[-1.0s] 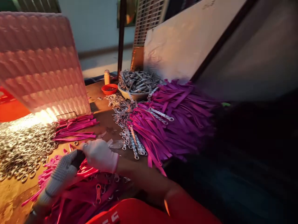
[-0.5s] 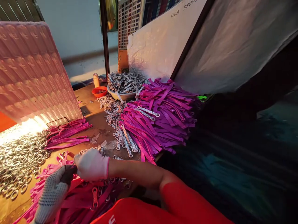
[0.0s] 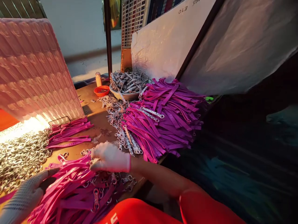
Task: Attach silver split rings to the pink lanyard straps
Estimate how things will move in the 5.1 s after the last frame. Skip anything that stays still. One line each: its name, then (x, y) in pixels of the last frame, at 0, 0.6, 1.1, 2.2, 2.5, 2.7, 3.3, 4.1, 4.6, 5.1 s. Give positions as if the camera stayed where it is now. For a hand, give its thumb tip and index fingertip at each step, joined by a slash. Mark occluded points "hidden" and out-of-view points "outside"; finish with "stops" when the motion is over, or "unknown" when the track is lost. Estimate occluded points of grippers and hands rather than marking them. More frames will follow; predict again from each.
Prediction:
pink lanyard strap: hidden hidden hidden hidden hidden (73, 157) (75, 185) (69, 185) hidden hidden
silver metal ring clasp: hidden hidden (87, 152) (91, 159) (90, 158) (81, 159) (77, 168) hidden hidden hidden
small silver clasp: hidden hidden hidden hidden hidden hidden hidden hidden (111, 144) (84, 166)
left hand: (43, 191)/(57, 174) (49, 189)/(62, 173) (62, 191)/(65, 175) unknown
right hand: (90, 164)/(95, 156) (115, 137)/(116, 137) (88, 150)/(87, 149) (91, 159)/(90, 162) (90, 156)/(88, 157) (83, 158)/(78, 153) (78, 177)/(76, 173) (85, 183)/(91, 172) (113, 144)/(111, 144) (88, 165)/(83, 158)

